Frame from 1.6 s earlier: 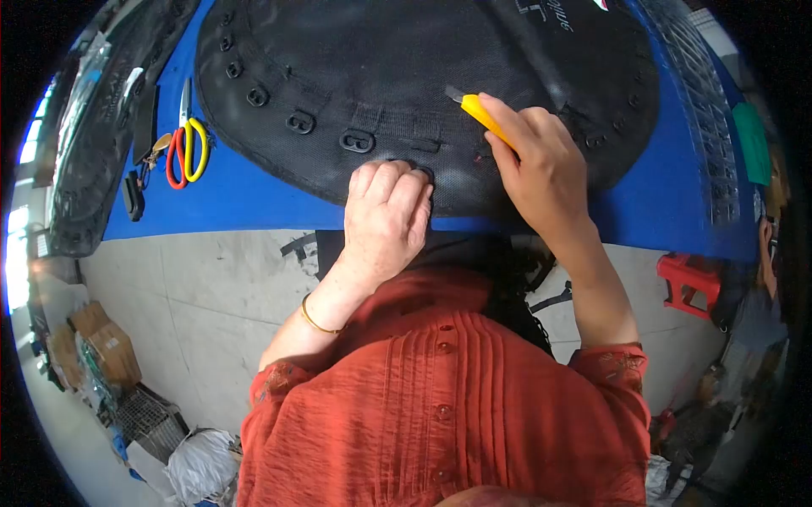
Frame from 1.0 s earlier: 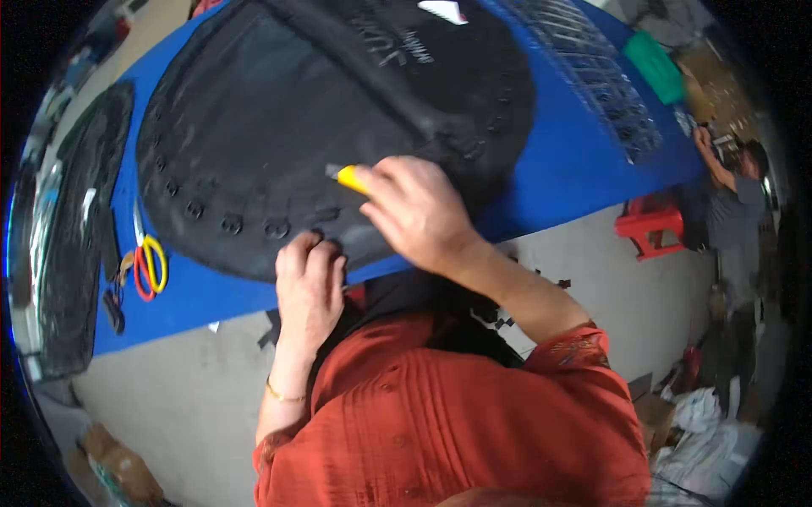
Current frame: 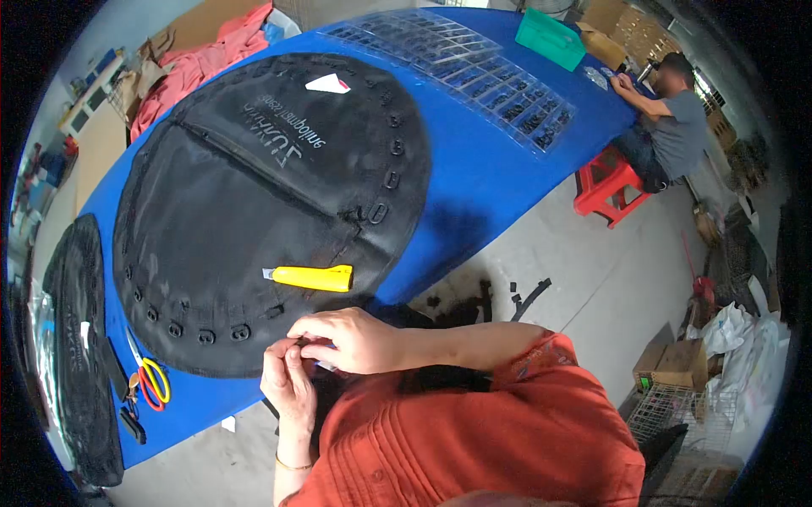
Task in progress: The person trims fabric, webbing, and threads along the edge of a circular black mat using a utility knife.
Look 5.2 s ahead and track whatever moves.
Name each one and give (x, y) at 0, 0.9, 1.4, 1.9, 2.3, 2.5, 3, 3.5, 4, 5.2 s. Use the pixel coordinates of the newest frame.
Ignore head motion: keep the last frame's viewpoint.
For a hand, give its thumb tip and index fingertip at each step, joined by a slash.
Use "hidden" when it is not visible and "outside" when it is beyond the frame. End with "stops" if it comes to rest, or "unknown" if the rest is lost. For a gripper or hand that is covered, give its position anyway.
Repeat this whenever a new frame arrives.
black plastic buckle: (304, 341) (505, 206) (554, 149) hidden hidden hidden hidden hidden hidden hidden
left hand: (291, 346)/(292, 344) (379, 305)/(378, 303) (378, 308)/(377, 304) (379, 310)/(379, 306) (378, 310)/(375, 308) (378, 311)/(376, 309) (378, 310)/(375, 310) (381, 309)/(378, 309) (381, 359)/(403, 361) (408, 364)/(420, 373)
right hand: (304, 358)/(297, 341) (511, 207)/(511, 199) (558, 127)/(558, 133) (465, 201)/(463, 194) (449, 181)/(443, 177) (450, 185)/(445, 179) (471, 182)/(468, 178) (378, 107)/(374, 107) outside outside

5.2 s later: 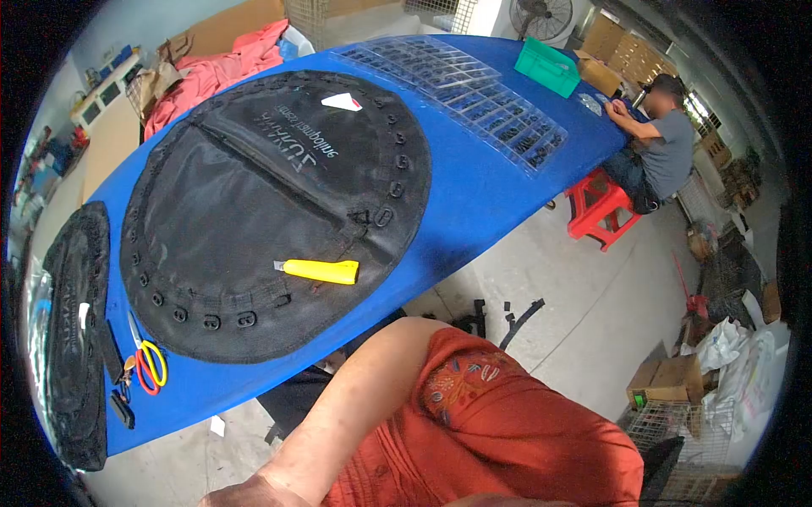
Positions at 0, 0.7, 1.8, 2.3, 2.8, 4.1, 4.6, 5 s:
yellow utility knife: (318, 270) (318, 270) (318, 270) (318, 270) (318, 270) (318, 270) (306, 241) (328, 181)
black webbing strap: hidden hidden (309, 284) (309, 284) (309, 284) (309, 284) (309, 284) (315, 266)
left hand: (406, 355)/(417, 364) (413, 333)/(416, 344) (426, 328)/(416, 339) (348, 334)/(340, 341) (245, 330)/(238, 328) (290, 331)/(285, 310) (292, 333)/(285, 309) (317, 270)/(309, 252)
right hand: outside outside (463, 339)/(524, 341) (417, 177)/(403, 159) (343, 144)/(338, 138) (308, 204)/(307, 201) (314, 248)/(308, 240) (321, 175)/(316, 175)

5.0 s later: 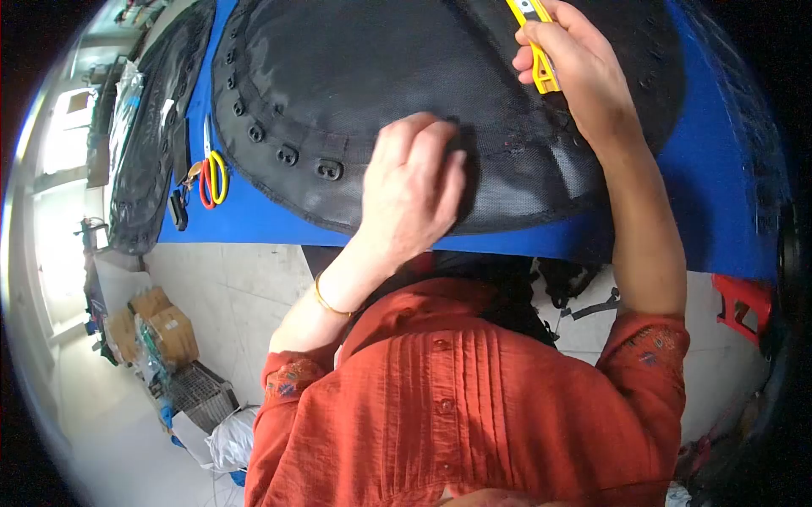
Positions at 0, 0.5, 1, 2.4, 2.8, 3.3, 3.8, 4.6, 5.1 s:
yellow utility knife: (534, 35) (547, 40) (538, 35) (528, 32) (507, 106) (505, 177) (498, 180) (477, 195) (495, 196)
black webbing strap: (459, 134) (495, 131) (411, 138) (442, 151) (449, 151) (454, 151) (455, 151) (452, 163) (448, 142)
left hand: (454, 156)/(453, 127) (502, 125)/(479, 120) (396, 131)/(375, 122) (428, 151)/(404, 148) (417, 152)/(404, 149) (418, 152)/(408, 146) (417, 151)/(409, 145) (435, 178)/(440, 150) (429, 156)/(422, 148)
right hand: (526, 22)/(515, 16) (530, 8)/(526, 13) (519, 18)/(520, 17) (507, 24)/outside (505, 133)/(506, 90) (498, 204)/(504, 159) (492, 206)/(496, 164) (490, 227)/(474, 179) (491, 220)/(496, 176)

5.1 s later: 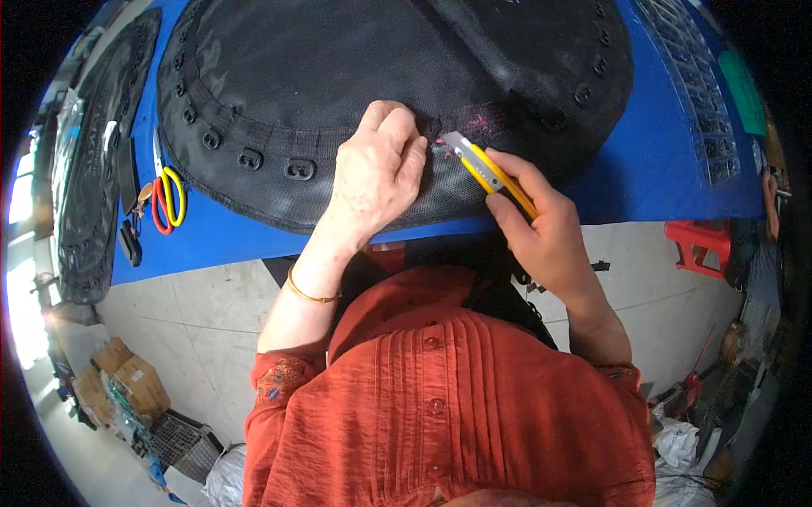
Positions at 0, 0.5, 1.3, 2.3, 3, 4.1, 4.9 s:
yellow utility knife: (491, 175) (486, 162) (476, 164) (475, 167) (471, 182) (484, 172) (468, 177)
black webbing strap: (425, 131) (427, 129) (425, 129) (426, 133) (428, 132) (422, 159) (412, 175)
right hand: (491, 198)/(493, 155) (484, 188)/(484, 151) (474, 181)/(477, 145) (475, 184)/(470, 155) (472, 204)/(473, 165) (485, 193)/(486, 150) (465, 199)/(466, 158)

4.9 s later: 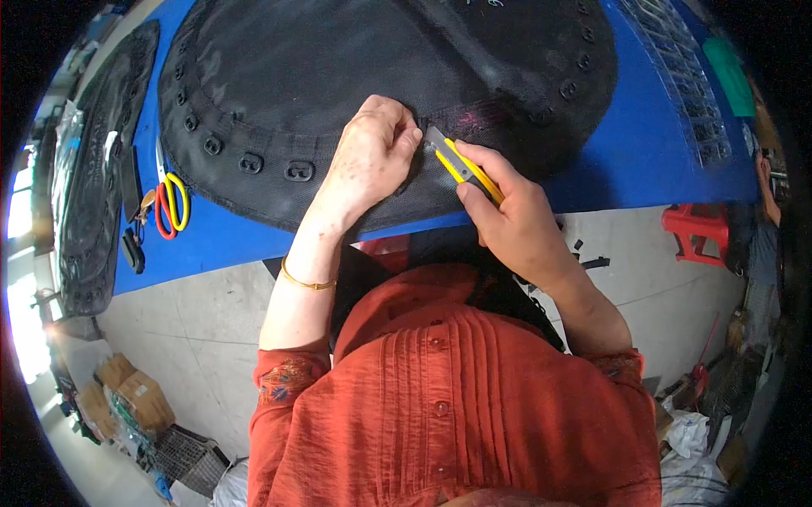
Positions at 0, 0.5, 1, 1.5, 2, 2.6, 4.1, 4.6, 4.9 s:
yellow utility knife: (464, 167) (468, 190) (471, 191) (469, 177) (460, 179) (454, 198) (455, 185) (446, 202) (452, 200)
right hand: (463, 189)/(461, 150) (470, 209)/(465, 172) (475, 215)/(472, 174) (469, 199)/(471, 160) (457, 203)/(460, 165) (448, 219)/(454, 178) (451, 202)/(451, 163) (442, 222)/(447, 176) (450, 219)/(455, 175)

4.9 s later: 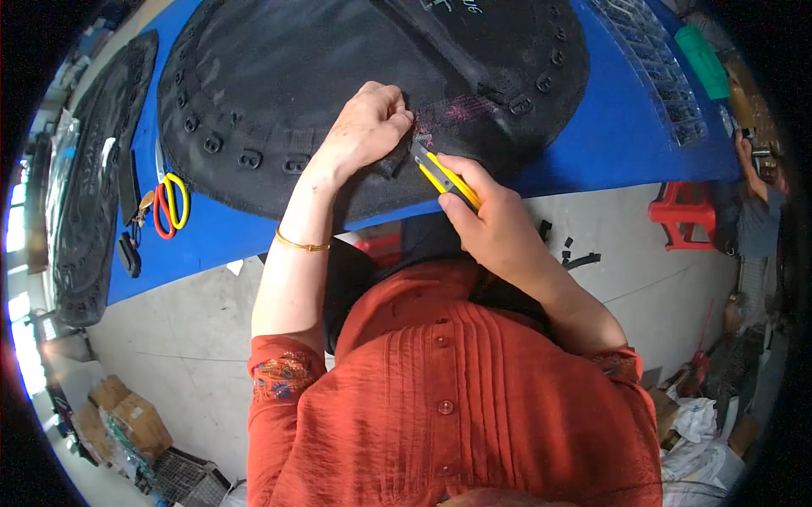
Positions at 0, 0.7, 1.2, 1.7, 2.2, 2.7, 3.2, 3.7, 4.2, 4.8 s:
yellow utility knife: (447, 179) (450, 146) (443, 158) (439, 181) (449, 177) (447, 144) (442, 146) (440, 167) (436, 185) (449, 167)
right hand: (445, 196)/(448, 156) (447, 162)/(450, 132) (439, 170)/(434, 135) (439, 201)/(436, 162) (449, 192)/(447, 154) (447, 158)/(444, 125) (437, 159)/(439, 131) (440, 182)/(438, 146) (437, 204)/(436, 164) (450, 186)/(447, 148)

